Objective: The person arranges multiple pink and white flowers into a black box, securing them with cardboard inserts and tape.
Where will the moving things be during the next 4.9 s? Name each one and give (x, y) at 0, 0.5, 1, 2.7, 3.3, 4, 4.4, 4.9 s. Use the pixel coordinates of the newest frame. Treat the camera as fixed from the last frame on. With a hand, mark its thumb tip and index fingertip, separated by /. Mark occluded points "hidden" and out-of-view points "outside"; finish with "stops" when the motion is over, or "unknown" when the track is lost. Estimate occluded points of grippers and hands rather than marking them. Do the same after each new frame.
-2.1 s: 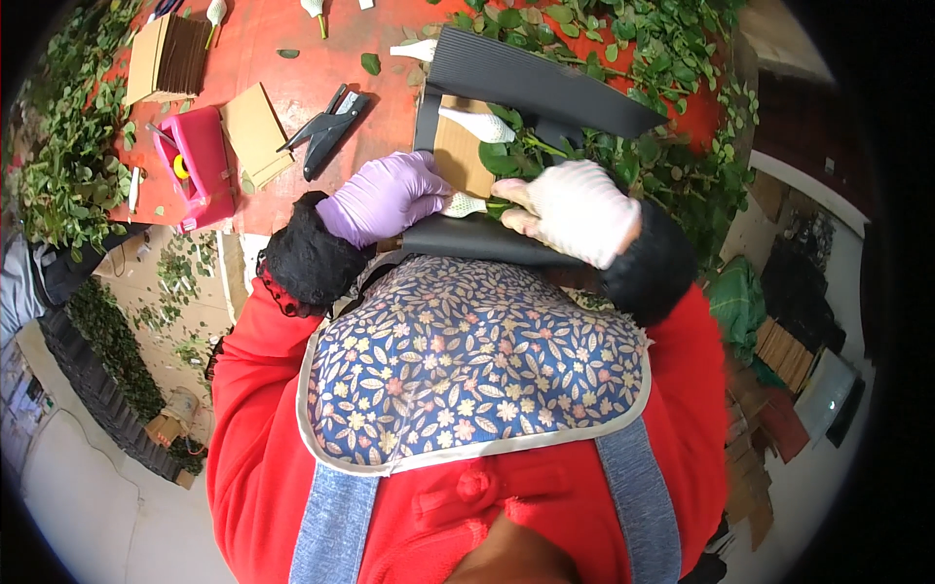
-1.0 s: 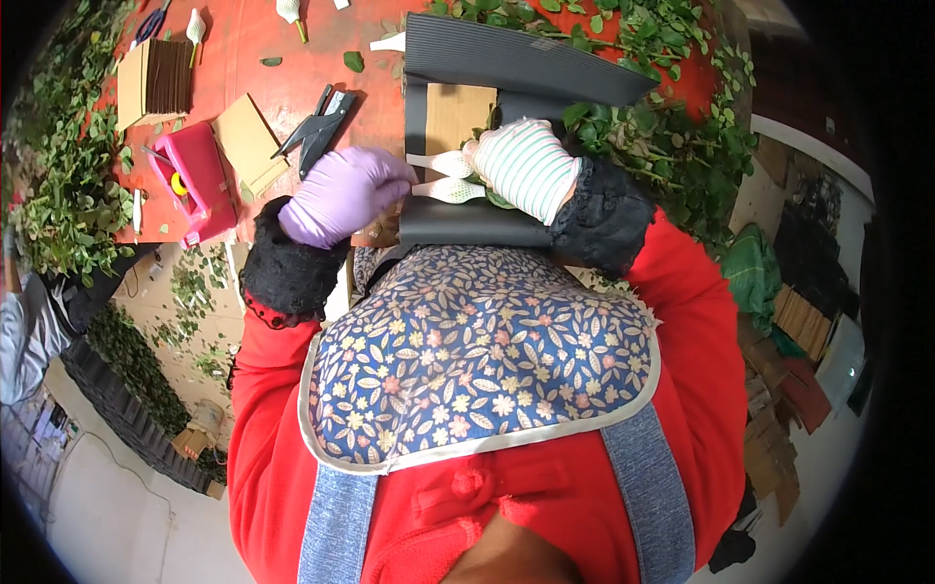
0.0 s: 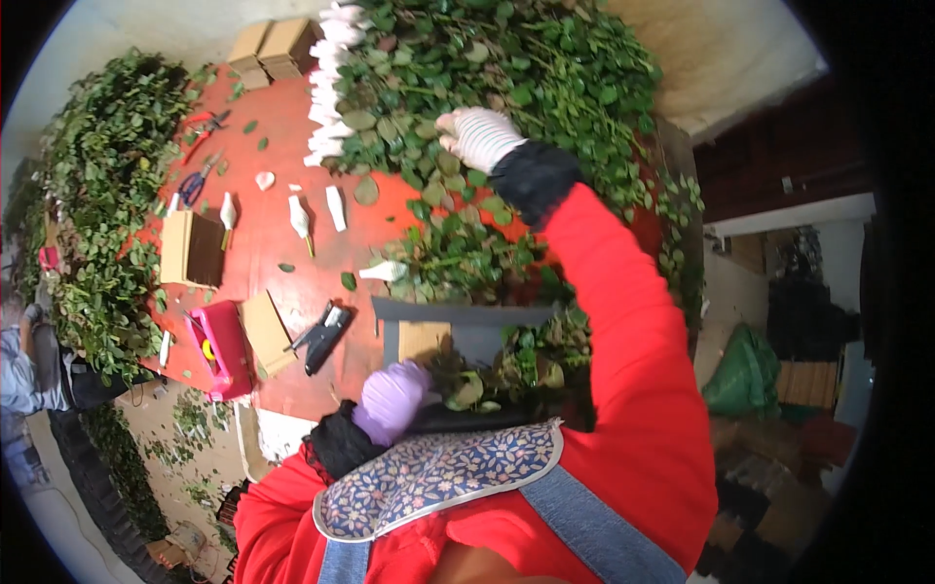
bunch of roses in white net sleeves: hidden (439, 95) (449, 116) (782, 118) (589, 38) (380, 138) (382, 195) (762, 214)
left hand: (432, 390)/(414, 381) (418, 390)/(414, 387) (424, 392)/(424, 377) (427, 395)/(422, 379) (422, 373)/(415, 355) (432, 377)/(428, 359) (447, 389)/(439, 374) (431, 376)/(431, 369)
right hand: (447, 141)/(450, 129) (422, 101)/(433, 90) (435, 125)/(440, 121) (828, 166)/(843, 161) (617, 37)/(618, 26) (358, 158)/(354, 126) (373, 213)/(361, 184) unknown

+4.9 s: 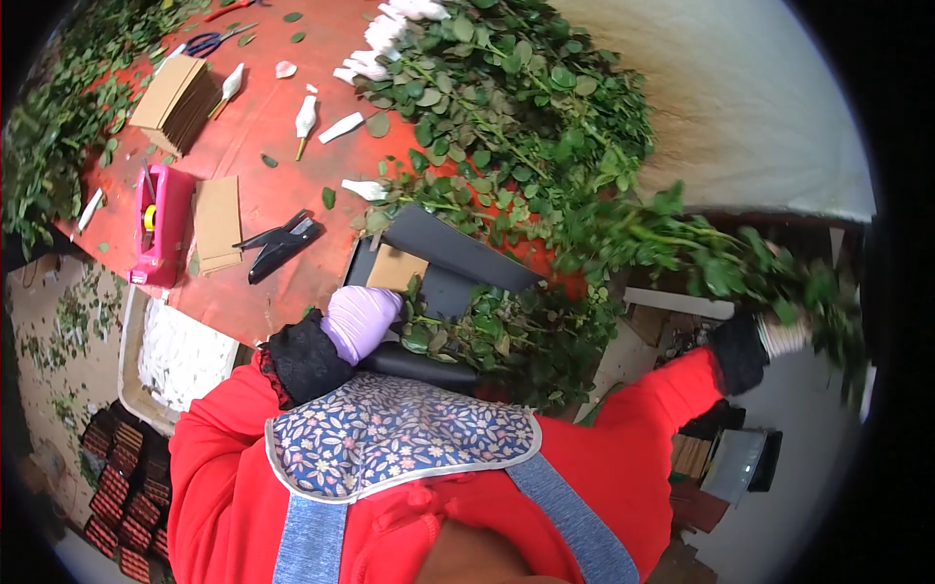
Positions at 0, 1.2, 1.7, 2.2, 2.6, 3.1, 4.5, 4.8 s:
bunch of roses in white net sleeves: (716, 270) (495, 299) (490, 312) (504, 323) (569, 312) (493, 307) (460, 294) (455, 298)
left hand: (383, 316)/(385, 309) (366, 302)/(373, 286) (372, 305)/(388, 279) (374, 301)/(396, 275) (375, 300)/(395, 280) (373, 303)/(393, 279) (379, 305)/(412, 283) (366, 299)/(400, 286)
right hand: (799, 276)/(799, 237) (520, 308)/(510, 287) (517, 322)/(507, 308) (516, 337)/(513, 306) (585, 313)/(579, 297) (496, 323)/(491, 289) (475, 307)/(467, 285) (477, 319)/(477, 302)

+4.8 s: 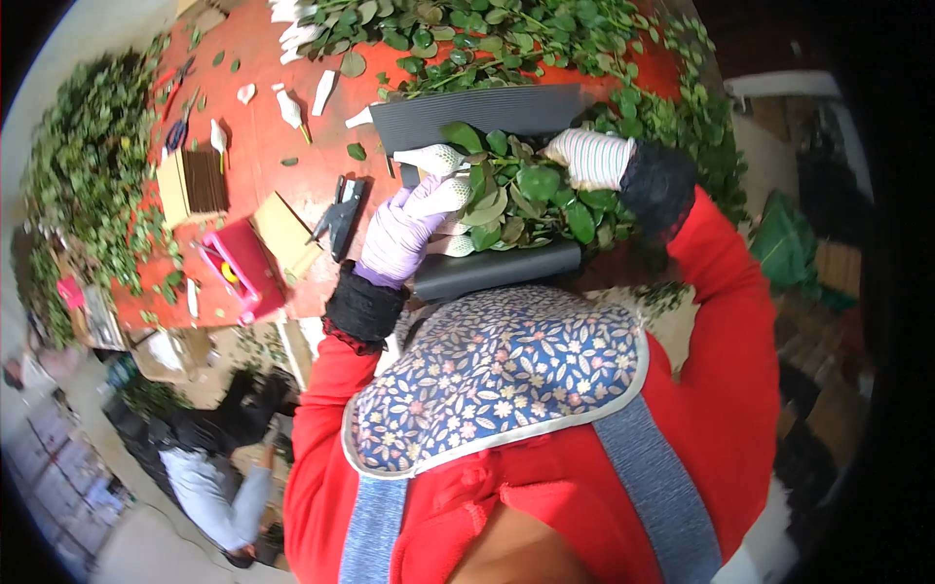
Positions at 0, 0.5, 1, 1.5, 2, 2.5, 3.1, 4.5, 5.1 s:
bunch of roses in white net sleeves: (533, 172) (548, 139) (543, 164) (542, 166) (794, 57) (528, 23) (543, 3) (470, 28) (470, 28)
left hand: (436, 225)/(458, 195) (439, 198)/(447, 168) (443, 185)/(439, 173) (438, 182)/(439, 188) (419, 180)/(426, 176) (422, 187)/(431, 182) (414, 179)/(422, 180) (426, 180)/(433, 175) (383, 205)/(376, 194)
right hand: (568, 183)/(559, 165) (568, 116)/(561, 115) (576, 152)/(571, 144) (562, 169)/(560, 162) (780, 90)/(774, 59) (544, 46)/(542, 24) (572, 26)/(568, 12) (506, 174)/(484, 142) (498, 174)/(492, 145)

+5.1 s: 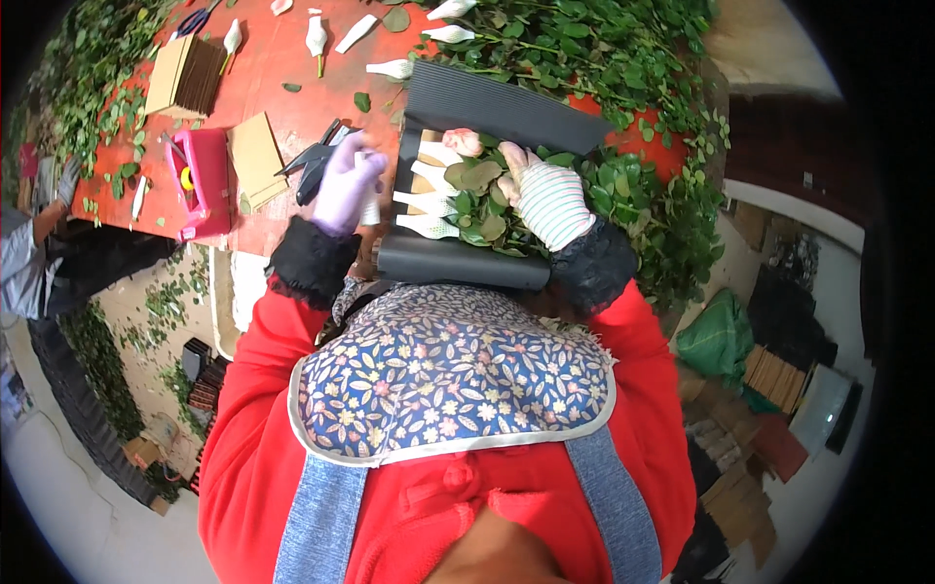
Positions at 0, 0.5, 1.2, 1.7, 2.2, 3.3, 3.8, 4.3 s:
left hand: (383, 161)/(379, 148) (440, 164)/(434, 150) (425, 184)/(426, 174) (412, 212)/(407, 193) (389, 228)/(384, 199) (411, 196)/(422, 177) (404, 234)/(433, 223) (404, 236)/(427, 232)
right hand: (501, 177)/(507, 149) (508, 180)/(513, 148) (485, 196)/(480, 168) (484, 200)/(489, 149) (511, 204)/(494, 159) (475, 233)/(485, 228) (480, 222)/(475, 210) (469, 208)/(470, 194)

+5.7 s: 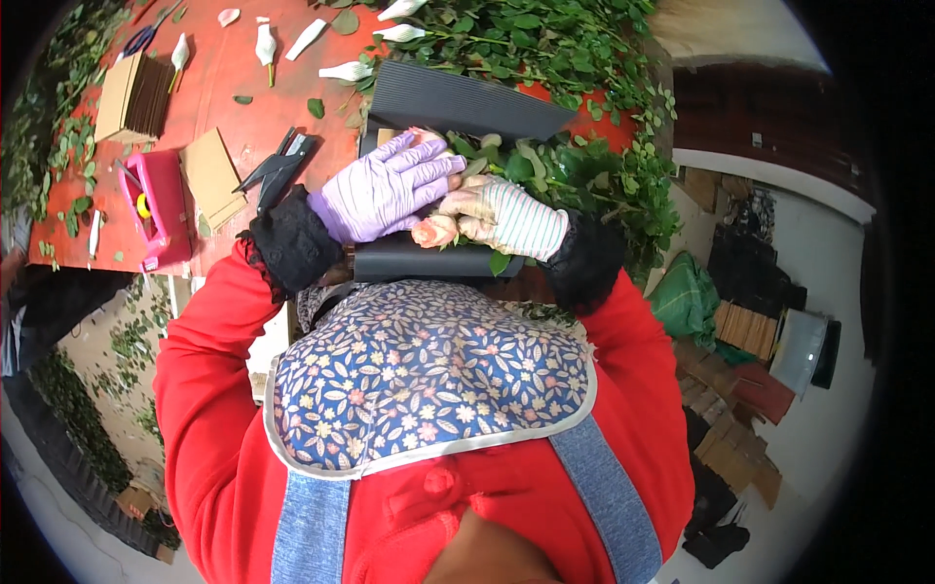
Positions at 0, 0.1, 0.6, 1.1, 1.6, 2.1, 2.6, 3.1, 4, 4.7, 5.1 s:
pink rose with leafy stem: (456, 231) (462, 232) (722, 297) (689, 395) (568, 301) (645, 382) hidden hidden hidden hidden hidden
left hand: (423, 221)/(462, 177) (413, 218)/(442, 176) (408, 198)/(432, 179) (385, 188)/(400, 166) (380, 186)/(400, 165) (383, 189)/(407, 167) (362, 182)/(385, 158) (358, 189)/(364, 169) (371, 198)/(396, 171) (318, 213)/(341, 198) (344, 201)/(348, 181)
right hand: (458, 229)/(444, 212) (465, 233)/(453, 214) (746, 322)/(742, 299) (726, 393)/(730, 378) (550, 294)/(546, 278) (708, 435)/(713, 431) (553, 299)/(569, 296) (584, 282)/(614, 274) (628, 254)/(649, 243) (435, 203)/(433, 187) (424, 201)/(430, 186)

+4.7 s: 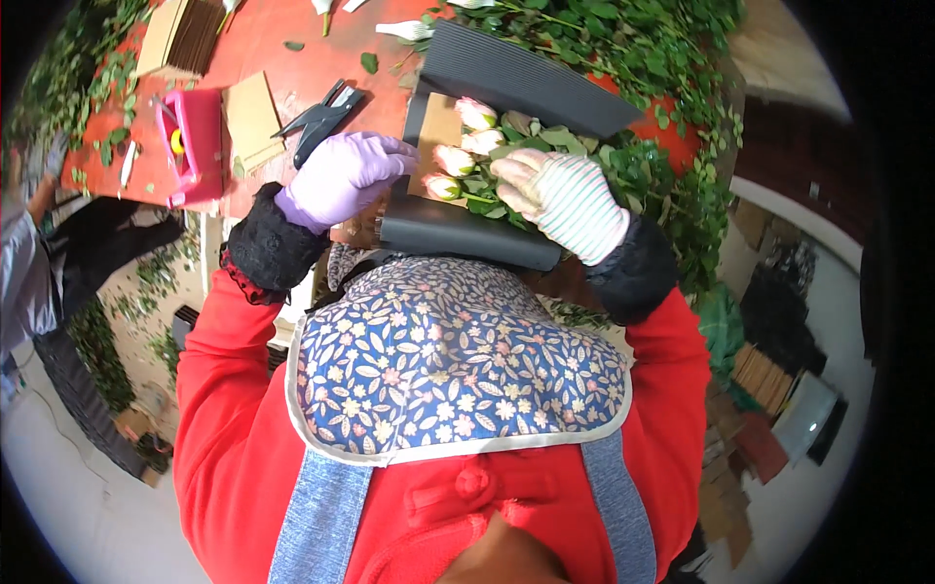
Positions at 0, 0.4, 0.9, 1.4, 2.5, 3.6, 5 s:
pale pink rose with leafy stem: (484, 142) (484, 142) (484, 142) (484, 142) (484, 142) (484, 142) (616, 179)
pink rose with leafy stem: (476, 114) (476, 114) (476, 114) (476, 114) (476, 114) (465, 146) (467, 152)
left hand: (382, 176)/(409, 164) (410, 168)/(417, 149) (413, 165)/(424, 144) (436, 187)/(452, 172) (429, 189)/(456, 176) (417, 193)/(458, 184) (420, 181)/(444, 174)
right hand: (509, 187)/(508, 170) (492, 183)/(500, 169) (473, 176)/(480, 171) (480, 183)/(484, 173) (504, 204)/(492, 150) (481, 155)/(484, 140) (637, 175)/(631, 162)

